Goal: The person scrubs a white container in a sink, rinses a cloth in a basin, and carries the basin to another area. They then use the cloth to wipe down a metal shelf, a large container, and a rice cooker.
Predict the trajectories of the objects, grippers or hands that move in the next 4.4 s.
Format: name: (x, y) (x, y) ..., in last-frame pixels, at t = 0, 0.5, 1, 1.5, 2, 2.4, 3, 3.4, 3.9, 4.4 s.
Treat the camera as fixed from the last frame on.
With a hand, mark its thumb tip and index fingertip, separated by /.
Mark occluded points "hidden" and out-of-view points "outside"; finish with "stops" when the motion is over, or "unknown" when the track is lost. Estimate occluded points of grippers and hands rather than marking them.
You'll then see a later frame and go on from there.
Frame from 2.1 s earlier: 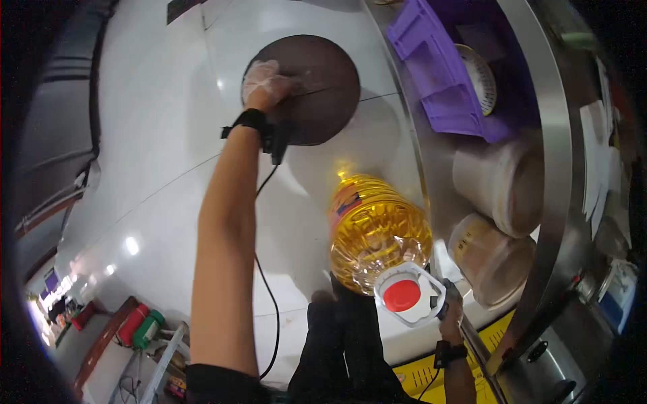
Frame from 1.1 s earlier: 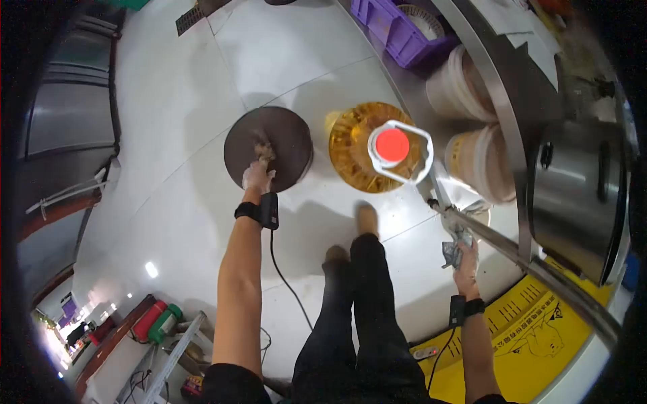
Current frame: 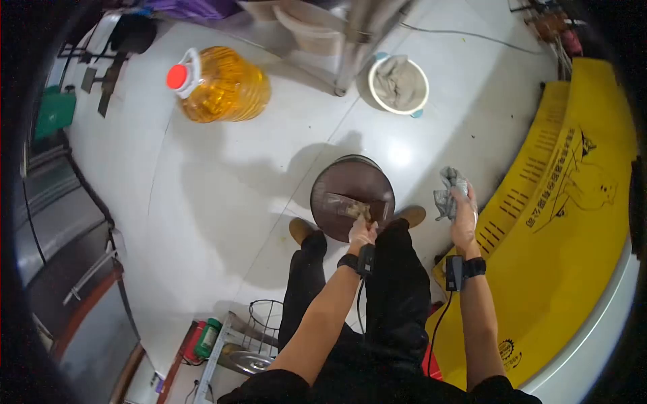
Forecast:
round brown stool: (352, 198) (361, 183) stops
grey cleaning cloth: (450, 193) (481, 169) (451, 106) (409, 92) (382, 104) (357, 90) (344, 48) (345, 56) (314, 62) (290, 67)
left hand: (372, 225)/(363, 223) (362, 204)/(357, 199) (407, 110)/(397, 117) (402, 87)/(397, 91) (384, 99)/(378, 90) (357, 89)/(344, 81) (345, 45)/(328, 34) (347, 53)/(329, 43) (313, 56)/(301, 49) (280, 59)/(276, 56)
right hand: (457, 189)/(461, 178) (490, 163)/(488, 161) (459, 101)/(456, 100) (413, 84)/(410, 80) (390, 97)/(382, 93) (369, 95)/(369, 75) (379, 66)/(372, 62) (371, 68)/(364, 64) (317, 48)/(312, 40) outside

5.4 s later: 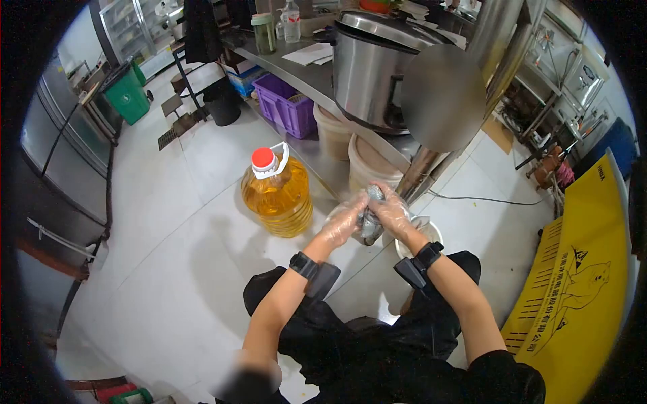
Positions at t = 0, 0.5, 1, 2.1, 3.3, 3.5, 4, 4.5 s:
grey cleaning cloth: (371, 210) (377, 221) (374, 224) (377, 235) (377, 225) (370, 227) (362, 230) (360, 226)
steel lid with black knob: (392, 30) (392, 30) (386, 29) (315, 34) (299, 246) (297, 240) (271, 156) (276, 162)
left hand: (363, 195)/(370, 195) (336, 90)/(319, 89) (402, 20)/(390, 11) (320, 19)/(285, 2) (302, 244)/(285, 237) (303, 237)/(287, 230) (275, 145)/(254, 144) (282, 148)/(265, 145)
right hand: (370, 202)/(374, 184) (379, 212)/(376, 195) (375, 218)/(368, 201) (375, 226)/(367, 210) (378, 217)/(374, 202) (372, 220)/(368, 207) (362, 223)/(357, 212) (360, 222)/(354, 208)

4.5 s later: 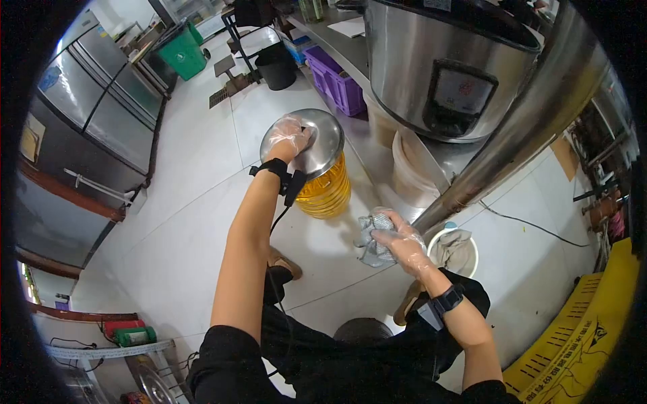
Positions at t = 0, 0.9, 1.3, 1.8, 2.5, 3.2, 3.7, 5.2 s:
grey cleaning cloth: (375, 239) (378, 240) (382, 228) (388, 182) (359, 241) (369, 309) (391, 311) (372, 289)
steel rice cooker: (447, 69) (447, 69) (423, 56) (422, 60) (331, 108) (309, 227) (329, 265) (335, 263)
left hand: (312, 128)/(295, 123) outside/(344, 10) (343, 14)/(358, 10) (352, 22)/(347, 25) (243, 182)/(228, 150) (265, 311)/(252, 291) (298, 317)/(296, 312) (316, 271)/(311, 262)
right hand: (375, 235)/(376, 216) (377, 232)/(377, 214) (384, 225)/(387, 202) (405, 176)/(399, 163) (363, 233)/(368, 209) (365, 306)/(360, 296) (382, 305)/(382, 306) (366, 285)/(374, 275)

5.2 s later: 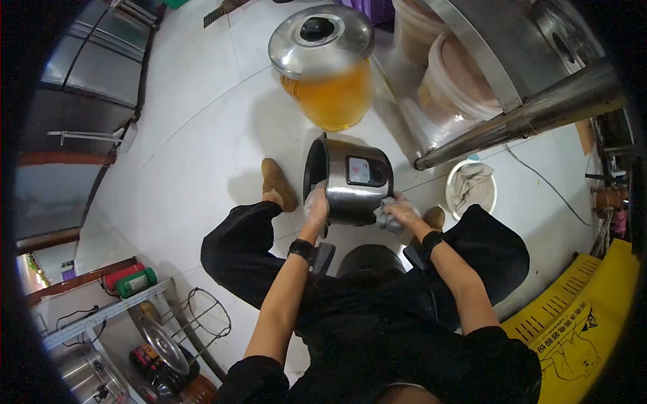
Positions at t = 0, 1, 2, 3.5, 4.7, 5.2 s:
grey cleaning cloth: (389, 214) (395, 211) (383, 167) (384, 195) (379, 201) (355, 203)
steel rice cooker: (349, 182) (345, 195) (364, 198) (372, 209) (362, 201) (361, 203)
left hand: (331, 190)/(324, 179) (323, 205)/(318, 208) (344, 205)/(340, 207) (350, 200)/(329, 188) (373, 218)/(391, 207) (349, 216)/(372, 207)
right hand: (385, 209)/(392, 199) (394, 203)/(393, 183) (382, 179)/(380, 162) (485, 228)/(479, 187) (398, 220)/(393, 179) (391, 216)/(389, 176)

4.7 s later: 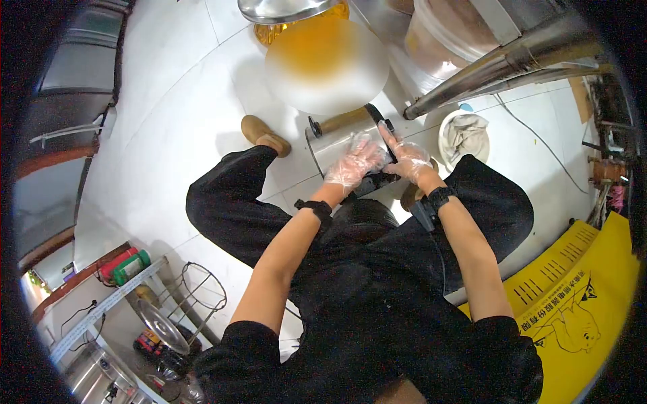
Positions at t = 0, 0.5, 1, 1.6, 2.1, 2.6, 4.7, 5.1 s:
grey cleaning cloth: (368, 149) (341, 152) (359, 152) (348, 143) (344, 149) (372, 131) (360, 109) hidden
steel rice cooker: (350, 149) (348, 152) (346, 148) (344, 149) (351, 150) (348, 141) (328, 135) (313, 151)
left hand: (363, 168)/(381, 155) (336, 167)/(360, 155) (355, 167)/(370, 151) (353, 162)/(359, 137) (309, 118)/(306, 124) (336, 122)/(338, 128) (317, 142)/(320, 148) (307, 158)/(314, 143)
right hand: (389, 169)/(382, 125) (382, 165)/(378, 122) (386, 172)/(380, 126) (371, 172)/(359, 130) (352, 166)/(346, 140) (380, 149)/(384, 132) (362, 125)/(353, 108) (348, 47)/(338, 45)

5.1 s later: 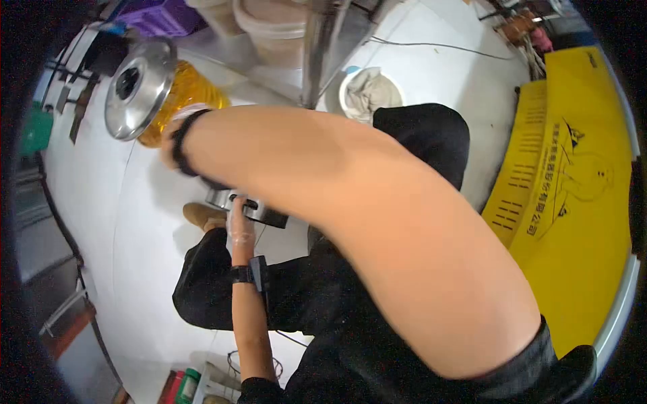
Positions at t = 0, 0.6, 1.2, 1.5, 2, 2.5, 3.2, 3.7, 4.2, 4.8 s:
grey cleaning cloth: hidden hidden (245, 184) (249, 162) (240, 156) (239, 185) (244, 182) (267, 143) (262, 149) (255, 159)
steel rice cooker: (248, 204) (256, 184) (250, 179) (249, 181) (254, 182) (266, 185) (267, 188) (263, 178) stops
left hand: (247, 213)/(244, 197) (252, 201)/(248, 195) (265, 203)/(253, 202) (266, 205)/(248, 206) (273, 209)/(262, 208) (253, 206)/(250, 211) (252, 204)/(242, 193) (262, 188)/(260, 185) (274, 206)/(266, 201) (264, 201)/(260, 201)
right hand: (201, 111)/(192, 116) (198, 157)/(198, 148) (261, 185)/(242, 193) (269, 167)/(244, 172) (254, 165)/(232, 158) (254, 187)/(235, 187) (259, 186)/(240, 184) (282, 153)/(262, 142) (270, 162)/(256, 153) (272, 170)/(250, 170)

